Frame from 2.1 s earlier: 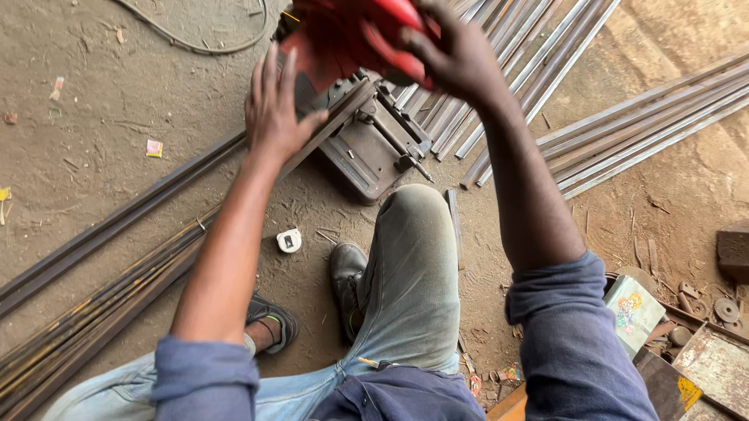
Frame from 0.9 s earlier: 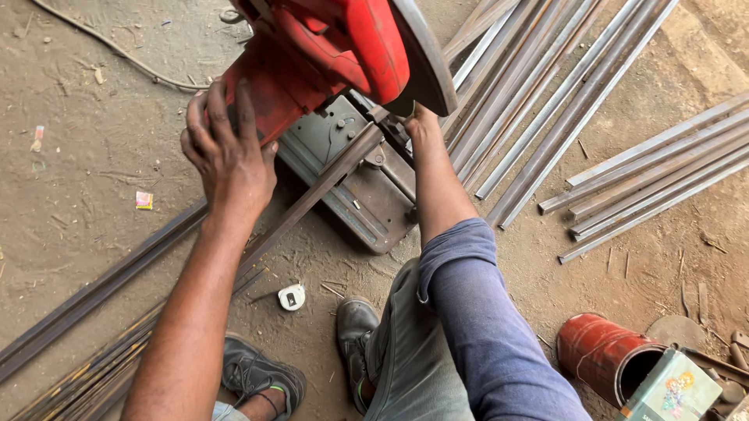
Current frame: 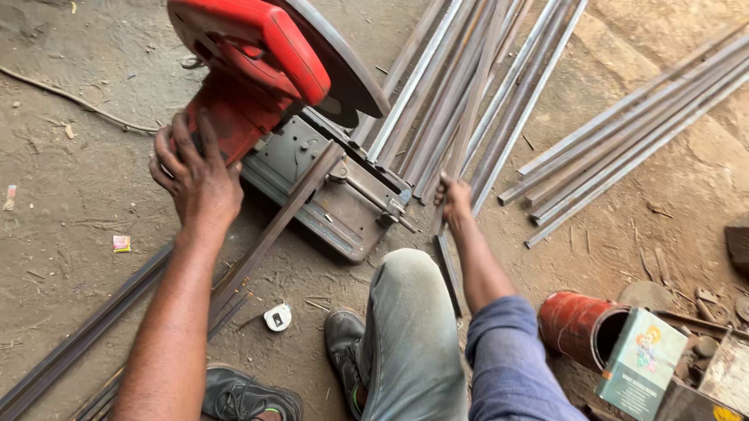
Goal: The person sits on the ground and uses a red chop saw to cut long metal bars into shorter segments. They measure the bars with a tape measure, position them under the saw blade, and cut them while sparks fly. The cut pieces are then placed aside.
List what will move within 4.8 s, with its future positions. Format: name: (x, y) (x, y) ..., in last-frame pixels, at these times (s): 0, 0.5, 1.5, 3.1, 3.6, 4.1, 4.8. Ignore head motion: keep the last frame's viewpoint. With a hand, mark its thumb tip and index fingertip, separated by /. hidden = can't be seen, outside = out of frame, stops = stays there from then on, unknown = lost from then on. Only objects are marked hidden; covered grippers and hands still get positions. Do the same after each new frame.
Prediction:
red chop saw: (275, 117) (271, 112) (280, 146) stops
short rusty angle bar: (477, 99) (517, 109) stops
long rusty angle bar: (217, 298) (217, 298) (217, 298) (217, 298) (217, 298) outside (120, 397)
left hand: (238, 167)/(199, 113) (237, 165)/(198, 114) outside (177, 270)/(147, 260) (96, 362)/(74, 366) (36, 409)/(13, 414) (182, 365)/(136, 338)
right hand: (442, 171)/(440, 177) (468, 161)/(497, 151) unknown

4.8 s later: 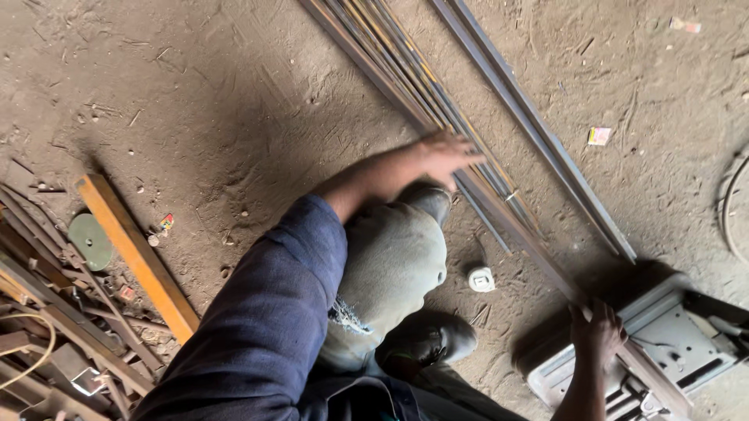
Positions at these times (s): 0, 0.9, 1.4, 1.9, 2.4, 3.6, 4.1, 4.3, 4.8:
red chop saw: (667, 345) (667, 345) (667, 345) (667, 345) hidden (715, 352) (710, 351) (723, 359) (709, 350)
long rusty angle bar: (427, 126) (339, 77) (349, 90) (349, 90) hidden hidden hidden hidden hidden
small metal offcut: hidden hidden (575, 379) (592, 372) outside outside outside outside outside
left hand: (449, 195)/(487, 158) (332, 85)/(337, 72) (365, 86)/(371, 57) outside unknown
right hand: (568, 298)/(593, 289) (548, 334)/(558, 328) (572, 368)/(580, 377) (596, 366)/(600, 369) outside outside outside outside outside

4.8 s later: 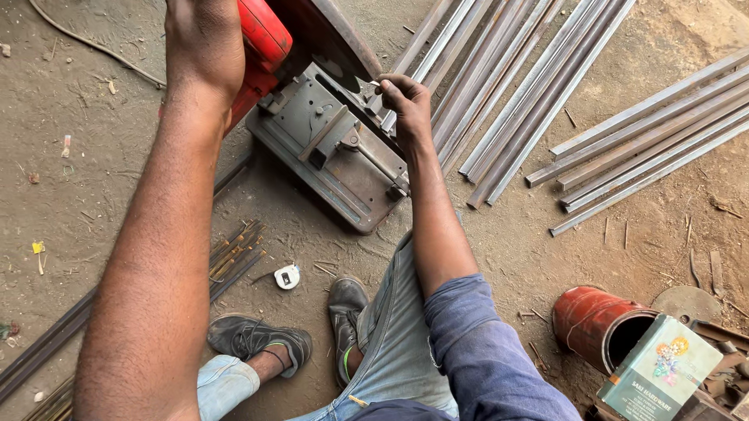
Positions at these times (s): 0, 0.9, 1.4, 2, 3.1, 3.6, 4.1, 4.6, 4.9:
red chop saw: (293, 88) (292, 86) (291, 87) (290, 84) (290, 87) (291, 86) (291, 86) (287, 115) (284, 131)
small metal offcut: (377, 85) (363, 86) (363, 84) (374, 84) (364, 84) (365, 84) (369, 95) (368, 172) (338, 211)
left hand: outside/(247, 21) outside/(244, 20) outside/(257, 42) outside/(256, 44) outside/(254, 43) outside/(255, 44) outside/(258, 54) (233, 114)/(210, 95) (131, 259)/(108, 229)
right hand: (384, 84)/(380, 77) (368, 92)/(368, 86) (367, 93)/(366, 86) (381, 89)/(380, 82) (369, 94)/(365, 86) (368, 93)/(368, 84) (375, 98)/(374, 88) (378, 170)/(373, 168) (346, 207)/(338, 208)

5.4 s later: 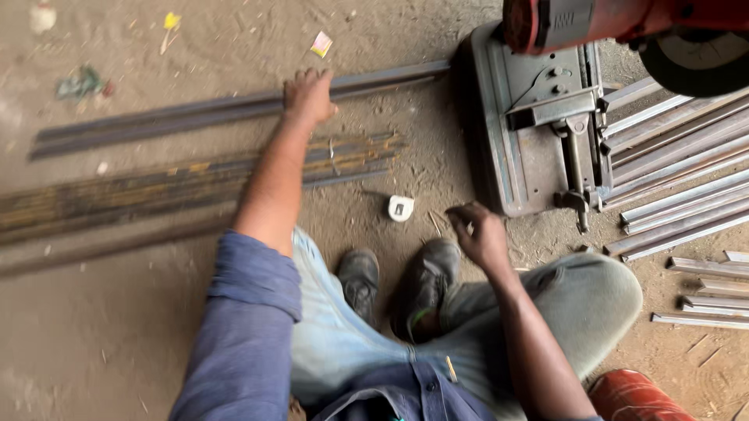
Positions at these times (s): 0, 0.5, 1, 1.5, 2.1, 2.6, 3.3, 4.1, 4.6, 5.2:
dark steel angle bar: (240, 103) (278, 88) (281, 112) (365, 190) (478, 218) (468, 209) (574, 225) hidden outside outside
dark steel angle bar: (240, 115) (259, 114) (258, 127) (346, 190) (451, 205) (446, 207) (473, 233) (430, 287) stops
left hand: (336, 114)/(329, 75) (325, 102)/(327, 74) (325, 127)/(331, 97) (367, 204)/(378, 160) (368, 201)/(371, 170) (441, 203)/(427, 168) (482, 188)/(453, 173) (717, 87)/(646, 137) unknown
right hand: (452, 217)/(448, 211) (450, 227)/(449, 222) (421, 218)/(421, 210) (464, 183)/(447, 184) (590, 166)/(564, 173) (508, 216)/(502, 211) (478, 189)/(475, 187) (506, 208)/(504, 202) (521, 209)/(517, 203) (513, 215)/(514, 209)

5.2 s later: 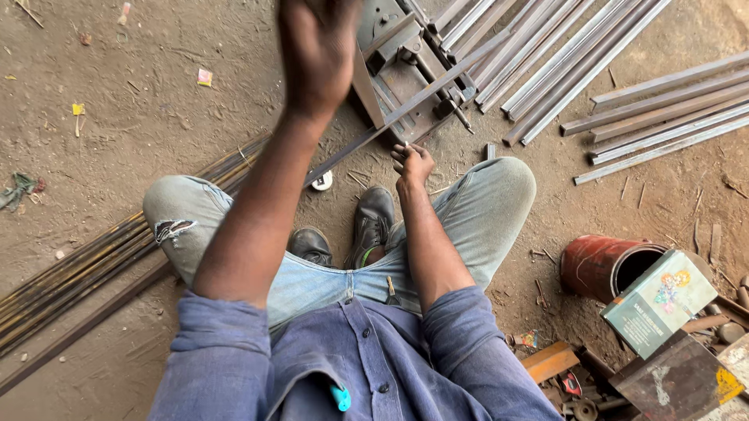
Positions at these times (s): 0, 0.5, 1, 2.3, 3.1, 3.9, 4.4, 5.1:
small metal offcut: (405, 145) (396, 145) (395, 136) (388, 132) (368, 156) hidden hidden hidden
dark steel angle bar: (351, 64) (324, 37) (297, 47) (278, 44) (287, 22) (284, 40) (369, 33) (379, 17)
left hand: (341, 3)/(340, 11) (383, 90)/(378, 84) (387, 113)/(382, 102) (382, 105)/(375, 102) (365, 81)/(338, 42) (309, 36)/(312, 31) (293, 35)/outside (390, 78)/(389, 75)
right hand: (408, 141)/(408, 137) (398, 141)/(401, 137) (395, 130)/(397, 127) (389, 132)/(391, 129) (373, 153)/(370, 146) (467, 44)/outside (369, 69)/(370, 49) (345, 17)/(353, 14)

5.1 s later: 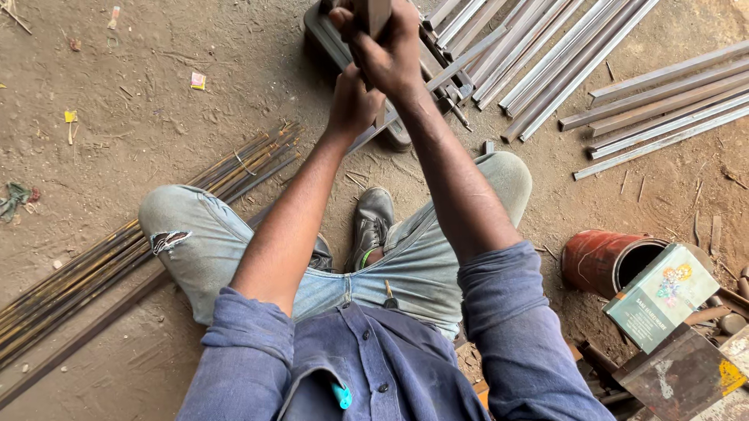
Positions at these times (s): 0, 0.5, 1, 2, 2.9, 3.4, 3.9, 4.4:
dark steel angle bar: (374, 18) (338, 29) (332, 26) (318, 28) (270, 21) (165, 167) (263, 172) (338, 155)
left hand: (387, 79)/(386, 75) (382, 86)/(380, 82) (390, 92)/(382, 92) (391, 97)/(386, 101) (365, 63)/(305, 19) (121, 162)/(90, 152) (248, 178)/(253, 172) (318, 157)/(333, 152)
right hand: (339, 19)/(348, 15) (324, 56)/(330, 46) (435, 74)/(432, 65) (395, 123)/(396, 121) (378, 148)/(373, 145) (341, 132)/(316, 139) (388, 90)/(378, 96) (387, 135)/(384, 143)

